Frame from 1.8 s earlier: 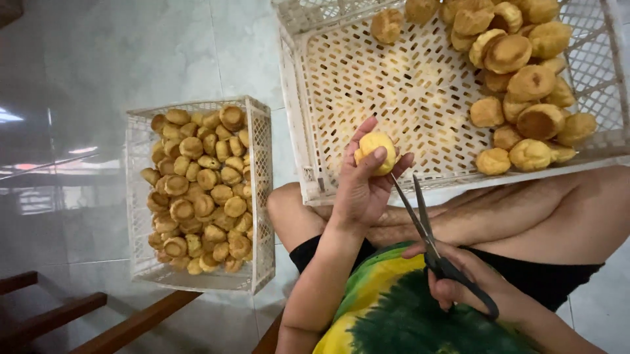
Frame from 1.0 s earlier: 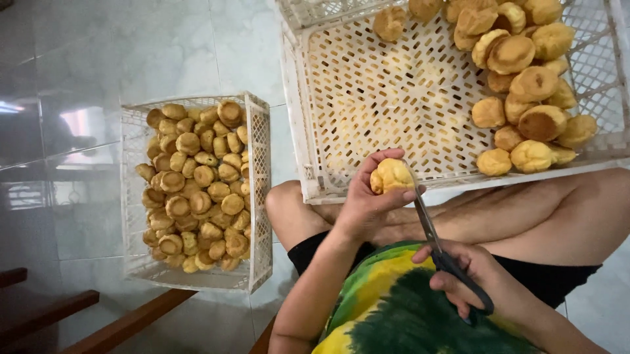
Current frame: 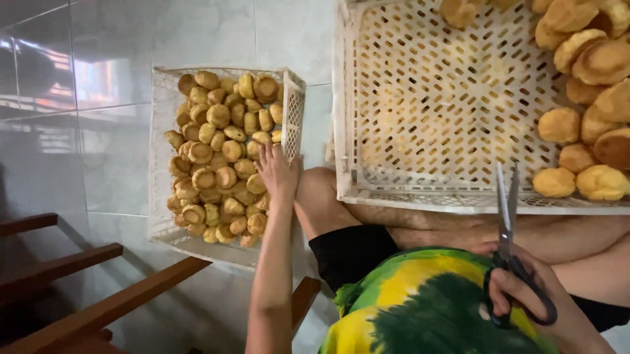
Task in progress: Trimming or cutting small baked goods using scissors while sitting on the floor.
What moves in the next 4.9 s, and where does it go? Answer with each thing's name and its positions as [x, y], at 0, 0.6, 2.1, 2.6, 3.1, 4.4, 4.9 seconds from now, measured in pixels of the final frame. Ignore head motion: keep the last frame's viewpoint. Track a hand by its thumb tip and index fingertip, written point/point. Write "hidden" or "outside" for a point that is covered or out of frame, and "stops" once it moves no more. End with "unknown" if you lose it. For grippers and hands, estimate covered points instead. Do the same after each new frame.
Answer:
black-handled scissors: [506, 251] [489, 246] [476, 217] [480, 251] [474, 252] [510, 258] [504, 253]
large white perforated plastic crate: [497, 96] [497, 96] [520, 88] [537, 85] stops
oblong golden puff pastry: hidden hidden [394, 110] [427, 129] [450, 158] hidden hidden
round golden puff pastry: hidden hidden [516, 91] [516, 91] [516, 91] [516, 91] [494, 73]
left hand: [298, 158]/[280, 147] [296, 139]/[279, 124] [384, 97]/[399, 68] [416, 117]/[430, 95] [443, 146]/[456, 125] [287, 114]/[233, 102] [446, 100]/[455, 75]
right hand: [496, 268]/[476, 252] [477, 273]/[459, 250] [481, 224]/[468, 202] [470, 292]/[449, 246] [462, 283]/[443, 237] [494, 281]/[474, 255] [482, 285]/[488, 236]

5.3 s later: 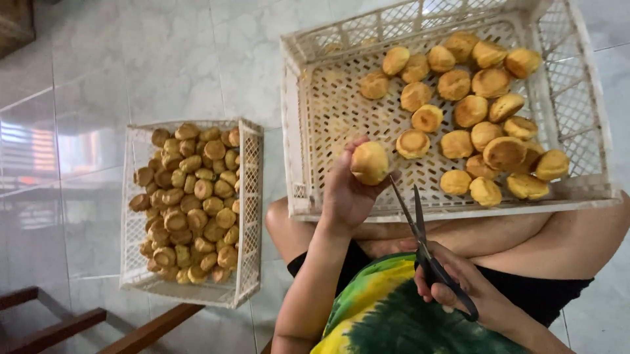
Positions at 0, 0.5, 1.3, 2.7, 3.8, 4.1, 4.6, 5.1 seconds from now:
black-handled scissors: [425, 254] [418, 260] [423, 257] [448, 252] [427, 264] [425, 260] [430, 271] [459, 268]
round golden puff pastry: [370, 162] [359, 171] [393, 191] hidden hidden hidden hidden hidden
round golden puff pastry: [367, 165] [367, 165] [367, 165] [367, 165] [385, 187] [384, 187] [380, 213] [235, 168]
left hand: [349, 161]/[362, 140] [357, 163]/[364, 143] [389, 189]/[394, 174] [311, 159]/[310, 143] [394, 203]/[382, 163] [399, 209]/[387, 165] [379, 242]/[394, 169] [267, 195]/[239, 162]
right hand: [432, 287]/[406, 248] [428, 293]/[395, 253] [424, 284]/[401, 246] [452, 273]/[421, 250] [433, 293]/[399, 253] [421, 291]/[402, 258] [465, 302]/[407, 280] [488, 302]/[431, 285]

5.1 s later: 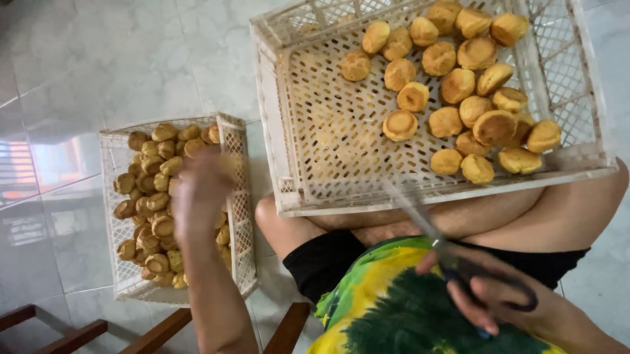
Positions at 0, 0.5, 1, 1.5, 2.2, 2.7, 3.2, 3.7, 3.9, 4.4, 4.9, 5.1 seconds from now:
black-handled scissors: [445, 252] [452, 247] [428, 249] [427, 251] [438, 252] [430, 251] [453, 235] [461, 233] [444, 237] [423, 254] stops
round golden puff pastry: [400, 125] [393, 121] [375, 157] [384, 177] [383, 192] [377, 194] hidden hidden hidden hidden hidden hidden
round golden puff pastry: [412, 96] [412, 96] [412, 96] [412, 96] [412, 96] [412, 96] [412, 96] [413, 109] [394, 147] [362, 167] [384, 195] [379, 191]
left hand: [249, 194]/[215, 163] [390, 135]/[399, 119] [366, 151]/[360, 127] [379, 168]/[378, 139] [390, 212]/[386, 162] [380, 222]/[388, 172] [284, 148]/[244, 116] [410, 129]/[399, 98] [390, 170]/[383, 130] [371, 161]/[363, 132] [406, 201]/[383, 164] [404, 200]/[379, 159]
right hand: [474, 284]/[420, 270] [454, 269]/[425, 247] [431, 275]/[400, 243] [432, 276]/[398, 243] [461, 282]/[407, 251] [454, 279]/[405, 262] [466, 257]/[428, 242] [461, 256]/[434, 235] [434, 262]/[420, 233] [426, 287]/[399, 253] [426, 277]/[394, 248] [421, 275]/[403, 259]

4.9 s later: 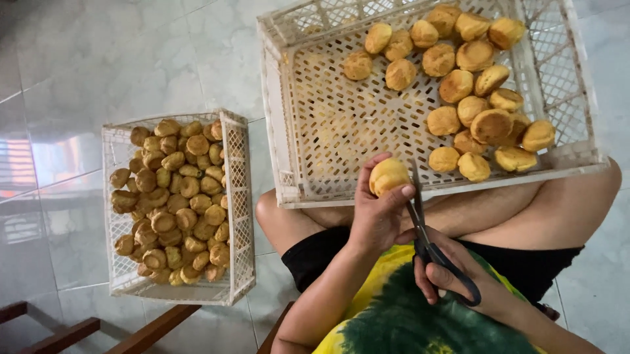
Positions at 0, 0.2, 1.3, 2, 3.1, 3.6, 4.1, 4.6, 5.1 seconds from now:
black-handled scissors: [424, 242] [426, 244] [461, 234] [440, 228] [417, 237] [422, 248] [457, 237] [471, 221] [466, 217]
white plastic crate full of pastries: [179, 206] [179, 206] [179, 206] [179, 206] [179, 206] [179, 206] [179, 206] [179, 206] [180, 194]
round golden puff pastry: [357, 65] [357, 65] [357, 65] [373, 110] [375, 166] [376, 187] [208, 163] hidden hidden
left hand: [410, 192]/[388, 157] [407, 192]/[385, 153] [242, 163]/[176, 136] [386, 125]/[374, 100] [392, 179]/[380, 145] [384, 221]/[394, 151] [243, 170]/[222, 165] [213, 189]/[193, 192] [253, 193]/[246, 190]
right hand: [428, 265]/[397, 239] [423, 265]/[405, 251] [477, 251]/[439, 244] [439, 254]/[416, 232] [411, 260]/[398, 245] [444, 265]/[404, 263] [461, 253]/[433, 246] [478, 247]/[476, 261] [465, 242]/[446, 228]

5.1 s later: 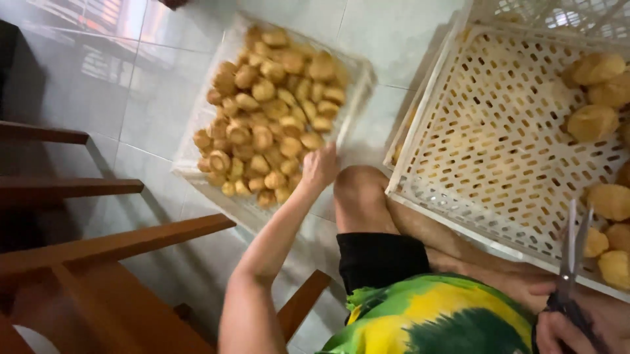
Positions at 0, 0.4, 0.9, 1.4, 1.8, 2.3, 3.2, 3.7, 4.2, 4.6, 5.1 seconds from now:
black-handled scissors: [564, 290] [560, 283] [534, 275] [538, 288] [556, 274] [534, 310] [524, 316] [541, 324] [583, 334] [600, 338] [546, 316]
white plastic crate full of pastries: [273, 123] [275, 133] [284, 139] stops
oval golden puff pastry: hidden hidden hidden outside [625, 89] [566, 212] [575, 242] [561, 253] hidden hidden hidden
golden puff pastry: [610, 202] [610, 202] [610, 202] [610, 202] [610, 202] [610, 202] [610, 202] [610, 202] [610, 202] [612, 194] [543, 184]
left hand: [332, 152]/[327, 147] [328, 137]/[323, 141] [271, 176]/[262, 176] [579, 45]/outside [555, 120]/[554, 83] [492, 180]/[498, 146] [513, 244]/[528, 193] [488, 265]/[551, 197] [373, 165]/[343, 108] [595, 206]/outside [517, 162]/[536, 147]
right hand: [549, 315]/[530, 287] [547, 305]/[530, 284] [519, 298]/[501, 278] [502, 316]/[519, 263] [523, 314]/[545, 258] outside/[494, 289] outside/[496, 297] outside/[503, 308] outside/[541, 308] outside/[559, 306] outside/[511, 289]

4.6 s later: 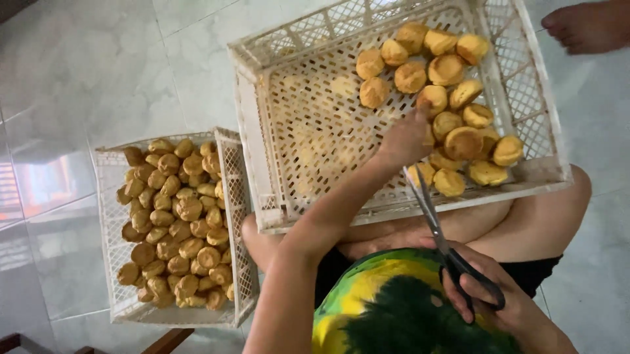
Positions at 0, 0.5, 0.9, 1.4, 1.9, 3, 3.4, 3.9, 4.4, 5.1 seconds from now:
black-handled scissors: [444, 250] [405, 257] [401, 265] [400, 260] [405, 264] [459, 245] [407, 259] [398, 264] [402, 260] [405, 265]
golden puff pastry: [421, 138] [340, 166] [334, 180] [358, 197] [359, 206] hidden hidden hidden hidden hidden
browned round puff pastry: [463, 143] [463, 143] [463, 143] [463, 143] [463, 143] [439, 135] [341, 162] [341, 176] [363, 190] [351, 203]
left hand: [424, 149]/[422, 103] [328, 156]/[337, 138] [334, 171]/[337, 149] [365, 190]/[365, 171] [379, 234]/[372, 175] [439, 148]/[434, 126] [340, 157]/[339, 135] [339, 171]/[344, 153] [367, 189]/[365, 163] [366, 228]/[366, 182]
right hand: [459, 271]/[420, 240] [422, 289]/[385, 248] [421, 292]/[381, 255] [405, 290]/[382, 250] [435, 294]/[387, 256] [471, 271]/[438, 238] [423, 286]/[389, 247] [409, 295]/[380, 252] [410, 290]/[383, 251] [439, 288]/[385, 260]

